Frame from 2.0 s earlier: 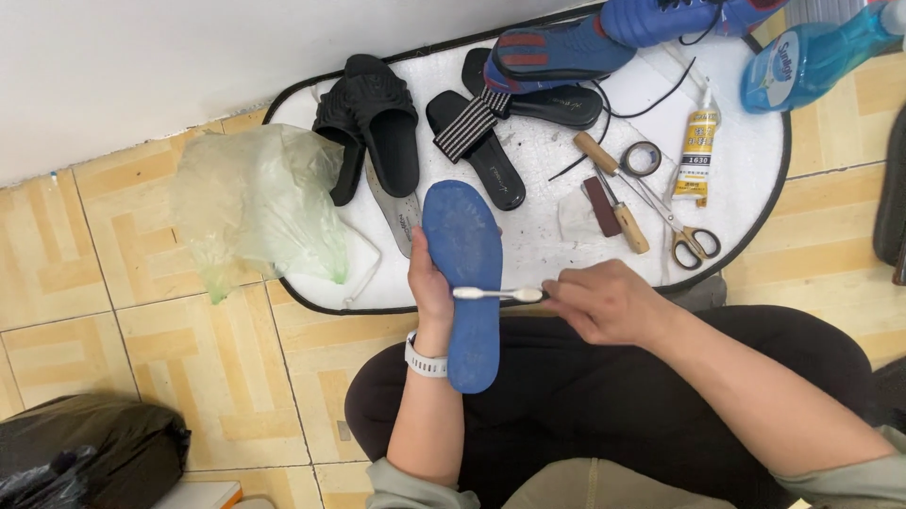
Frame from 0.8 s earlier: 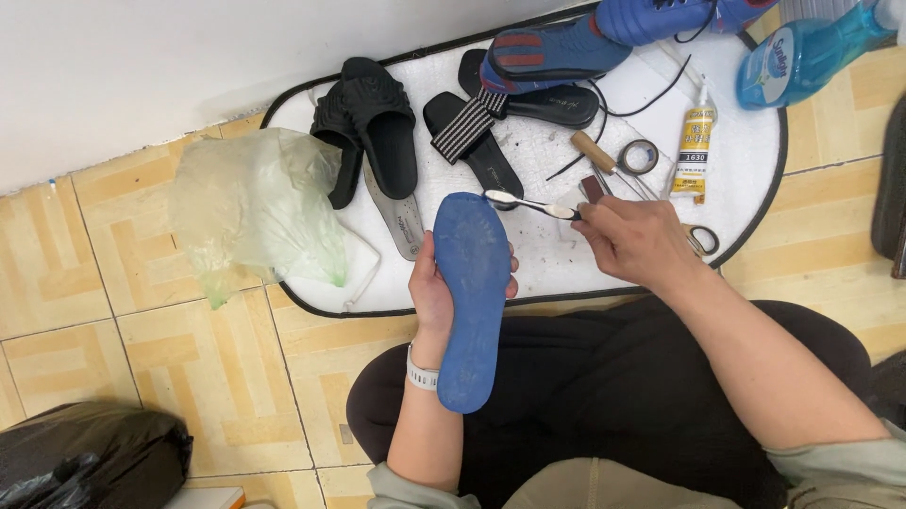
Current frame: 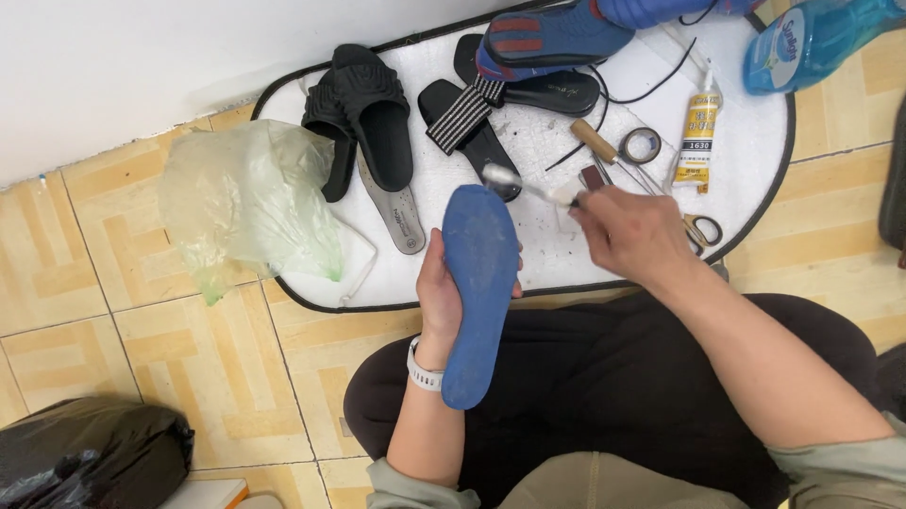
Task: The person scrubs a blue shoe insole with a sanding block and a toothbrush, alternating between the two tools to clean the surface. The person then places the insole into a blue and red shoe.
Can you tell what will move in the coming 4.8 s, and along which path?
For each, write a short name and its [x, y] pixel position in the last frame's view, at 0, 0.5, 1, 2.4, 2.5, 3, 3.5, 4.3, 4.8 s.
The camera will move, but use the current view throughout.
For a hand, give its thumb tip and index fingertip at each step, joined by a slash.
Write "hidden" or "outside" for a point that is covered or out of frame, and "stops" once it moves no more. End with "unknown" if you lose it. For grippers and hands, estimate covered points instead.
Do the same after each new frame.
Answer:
blue insole: [478, 290] [461, 259] [543, 279] [505, 267] [511, 266] [505, 261] [497, 271] [496, 273] [494, 287]
white and blue toothbrush: [545, 194] [543, 206] [594, 139] [529, 255] [565, 206] [547, 236] [570, 212] [584, 210] [619, 155]
left hand: [430, 228]/[502, 230] [360, 289]/[393, 216] [483, 269]/[547, 235] [454, 253]/[504, 220] [457, 257]/[507, 223] [461, 258]/[506, 219] [465, 266]/[510, 225] [462, 271]/[504, 227] [462, 280]/[504, 229]
right hand: [580, 214]/[579, 218] [547, 251]/[543, 253] [597, 176]/[592, 179] [562, 224]/[570, 227] [585, 189]/[592, 188] [581, 199]/[583, 200] [614, 193]/[595, 196] [608, 187]/[611, 186] [644, 161]/[645, 160]

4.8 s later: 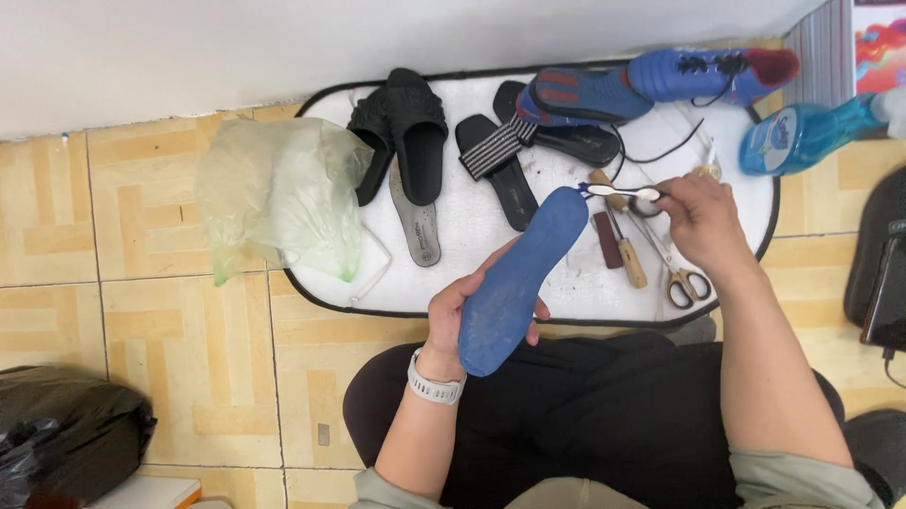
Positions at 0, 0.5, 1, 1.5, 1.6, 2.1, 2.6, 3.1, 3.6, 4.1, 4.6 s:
blue insole: [518, 281] [518, 299] [518, 292] [516, 295] [516, 297] [519, 285] [528, 205] [524, 183] stops
white and blue toothbrush: [631, 192] [583, 251] [627, 207] [580, 245] [616, 208] [576, 245] [699, 131] [755, 104] [746, 100] [737, 140] [740, 140]
blue and red shoe: [585, 96] [585, 96] [585, 96] [585, 96] [585, 96] [585, 96] [585, 96] [592, 84] [603, 92] [616, 247] [626, 236]
left hand: [483, 276]/[527, 237] [495, 284]/[557, 245] [491, 279]/[546, 237] [489, 282]/[549, 241] [488, 282]/[546, 242] [496, 278]/[538, 226] [512, 209]/[537, 180] [555, 133]/[525, 54] [560, 152]/[532, 99] [586, 309]/[544, 288] [589, 298]/[569, 247]
right hand: [653, 201]/[654, 200] [610, 242]/[609, 246] [643, 212]/[645, 212] [610, 231]/[608, 238] [646, 205]/[638, 207] [634, 227]/[622, 222] [724, 165]/[721, 168] [773, 146]/[755, 142] [750, 145]/[724, 148] [688, 179]/[658, 209] [692, 173]/[659, 191]

